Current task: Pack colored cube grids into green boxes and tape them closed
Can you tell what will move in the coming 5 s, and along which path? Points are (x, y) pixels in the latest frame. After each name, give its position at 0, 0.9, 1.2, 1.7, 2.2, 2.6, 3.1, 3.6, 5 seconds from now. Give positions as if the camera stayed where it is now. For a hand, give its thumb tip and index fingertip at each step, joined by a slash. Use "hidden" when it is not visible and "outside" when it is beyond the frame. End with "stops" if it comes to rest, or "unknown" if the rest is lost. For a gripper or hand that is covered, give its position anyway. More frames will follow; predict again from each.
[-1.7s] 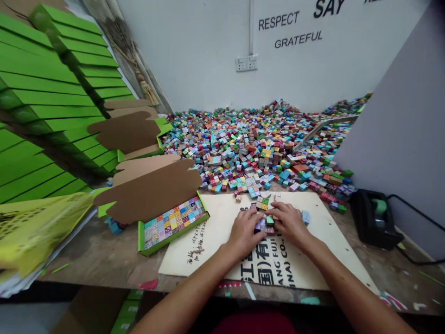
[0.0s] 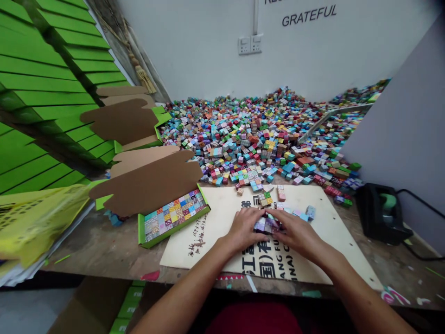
left hand: (271, 241)/(268, 210) (258, 234)/(260, 213) (258, 234)/(260, 214) (268, 241)/(267, 213) (264, 237)/(266, 213) (268, 239)/(266, 212) (267, 238)/(266, 213) (269, 240)/(267, 213) (259, 236)/(260, 216)
right hand: (278, 231)/(266, 210) (273, 230)/(257, 214) (272, 230)/(257, 211) (281, 225)/(273, 215) (280, 228)/(271, 220) (280, 211)/(275, 204) (276, 225)/(267, 214) (276, 222)/(266, 214) (281, 221)/(269, 208)

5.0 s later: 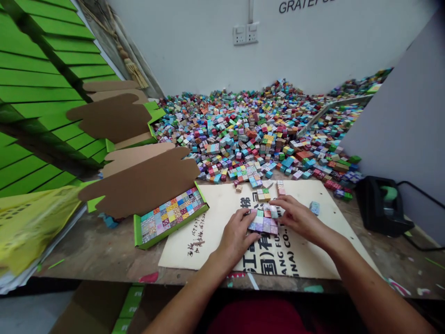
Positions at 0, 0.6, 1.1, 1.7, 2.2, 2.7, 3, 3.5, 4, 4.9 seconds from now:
green and yellow cube block: (264, 195) (264, 195) (253, 201) (255, 205) hidden hidden hidden hidden hidden hidden
left hand: (258, 234)/(259, 214) (261, 233)/(260, 214) (260, 233)/(259, 215) (261, 235)/(258, 216) (265, 243)/(266, 201) (273, 250)/(267, 209) (273, 251)/(266, 212) (272, 249)/(268, 213) (267, 247)/(266, 219) (275, 247)/(272, 212)
right hand: (280, 218)/(268, 205) (276, 212)/(266, 204) (260, 204)/(247, 198) (262, 204)/(249, 203) (277, 236)/(265, 203) (277, 237)/(264, 206) (276, 239)/(264, 208) (276, 237)/(268, 215) (277, 191)/(274, 186) (302, 199)/(293, 189)

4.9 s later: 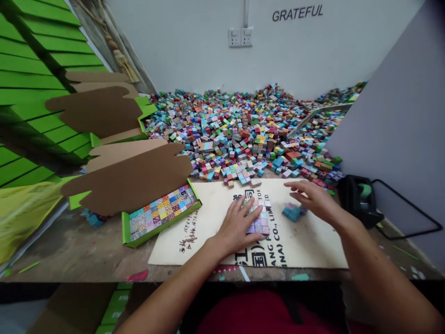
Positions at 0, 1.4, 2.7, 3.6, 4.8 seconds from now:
multicolored cube grid: (258, 221) (264, 221) (265, 218) (270, 218) (270, 217)
turquoise cube block: (291, 212) (276, 224) (275, 219) hidden hidden
left hand: (267, 241)/(264, 209) (272, 241)/(271, 212) (272, 243)/(270, 212) (280, 245)/(277, 209) (287, 242)/(277, 209)
right hand: (292, 196)/(284, 187) (282, 232)/(276, 226) (260, 187)/(259, 183) (296, 204)/(295, 202) (279, 204)/(272, 198)

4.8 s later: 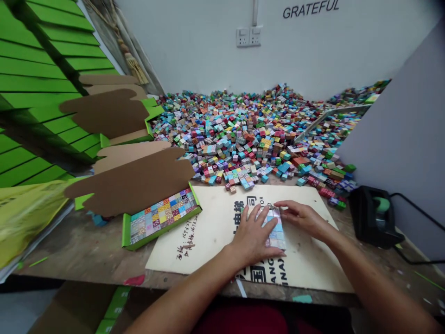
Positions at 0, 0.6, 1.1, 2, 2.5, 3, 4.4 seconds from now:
multicolored cube grid: (271, 228) (261, 230) (223, 227) (221, 227) (222, 225) (223, 226) (232, 227)
left hand: (288, 259)/(279, 221) (245, 238)/(242, 217) (218, 237)/(218, 217) (217, 256)/(219, 236) (220, 250)/(222, 234) (243, 259)/(244, 213) (244, 255)/(244, 214)
right hand: (282, 215)/(274, 207) (286, 228)/(280, 210) (251, 208)/(247, 203) (262, 230)/(258, 222) (263, 218)/(258, 211) (256, 213)/(253, 209) (252, 247)/(240, 213)

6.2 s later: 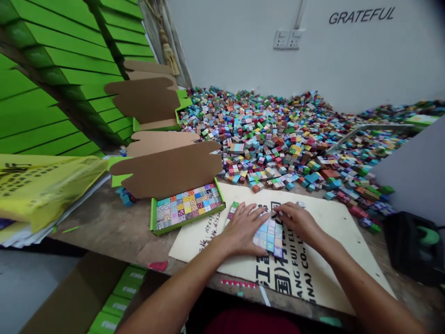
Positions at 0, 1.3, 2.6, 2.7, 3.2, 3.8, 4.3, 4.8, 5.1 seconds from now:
left hand: (270, 258)/(272, 217) (278, 265)/(280, 218) (288, 267)/(288, 234) (286, 270)/(287, 250) (282, 259)/(289, 247) (277, 263)/(286, 251) (291, 306)/(300, 297) (292, 305)/(299, 299) (290, 288)/(299, 277)
right hand: (282, 214)/(274, 210) (278, 216)/(270, 196) (295, 256)/(285, 238) (297, 258)/(288, 234) (294, 258)/(285, 236) (295, 254)/(288, 237) (295, 259)/(288, 233) (301, 261)/(293, 239) (305, 249)/(297, 236)

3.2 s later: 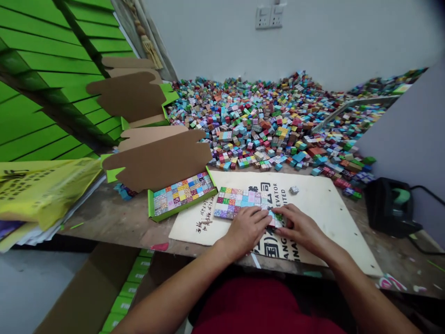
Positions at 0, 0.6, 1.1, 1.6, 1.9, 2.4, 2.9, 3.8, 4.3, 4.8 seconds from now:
small white patterned cube: (294, 190) (294, 190) (294, 190) (294, 190) (294, 190) (294, 190) (294, 190) (294, 190) (271, 189) hidden
left hand: (268, 230)/(274, 219) (264, 233)/(272, 222) (275, 264)/(283, 257) (275, 263)/(282, 258) (274, 251)/(282, 241) (274, 247)/(281, 237) (269, 240)/(278, 225) (272, 260)/(280, 252) (272, 257)/(280, 252) (271, 250)/(278, 239)
right hand: (280, 228)/(272, 211) (281, 224)/(274, 211) (281, 229)/(275, 207) (285, 229)/(278, 212) (288, 219)/(283, 210) (288, 218)/(282, 212) (285, 218)/(282, 207) (293, 189)/(292, 183) (275, 193)/(269, 186) (277, 219)/(271, 191)

